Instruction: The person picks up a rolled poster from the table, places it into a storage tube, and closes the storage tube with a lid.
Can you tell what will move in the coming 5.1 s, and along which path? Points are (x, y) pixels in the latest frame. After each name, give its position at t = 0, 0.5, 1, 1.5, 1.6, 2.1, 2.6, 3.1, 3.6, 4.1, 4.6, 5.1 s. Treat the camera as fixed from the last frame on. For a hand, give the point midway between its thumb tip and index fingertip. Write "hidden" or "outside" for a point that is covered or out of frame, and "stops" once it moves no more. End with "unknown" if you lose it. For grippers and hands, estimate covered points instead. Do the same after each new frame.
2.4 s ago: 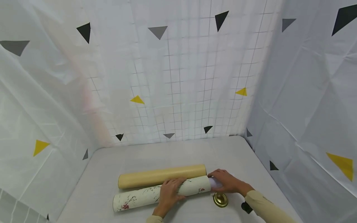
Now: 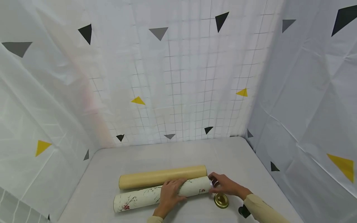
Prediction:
round gold metal lid: (221, 200) (221, 200) (222, 201) (223, 196) (223, 195) (223, 191) (223, 187) (223, 184) (219, 188) (217, 187) (217, 187) (221, 183)
right hand: (211, 186) (211, 184) (218, 192) (220, 192) (220, 191) (223, 193) (224, 189) (224, 185) (225, 182) (221, 182) (218, 186) (220, 184)

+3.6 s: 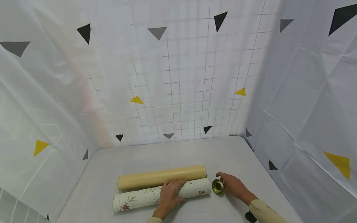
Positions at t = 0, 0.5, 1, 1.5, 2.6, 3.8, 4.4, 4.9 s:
right hand: (223, 181) (220, 181) (217, 185) (219, 182) (211, 177) (206, 175) stops

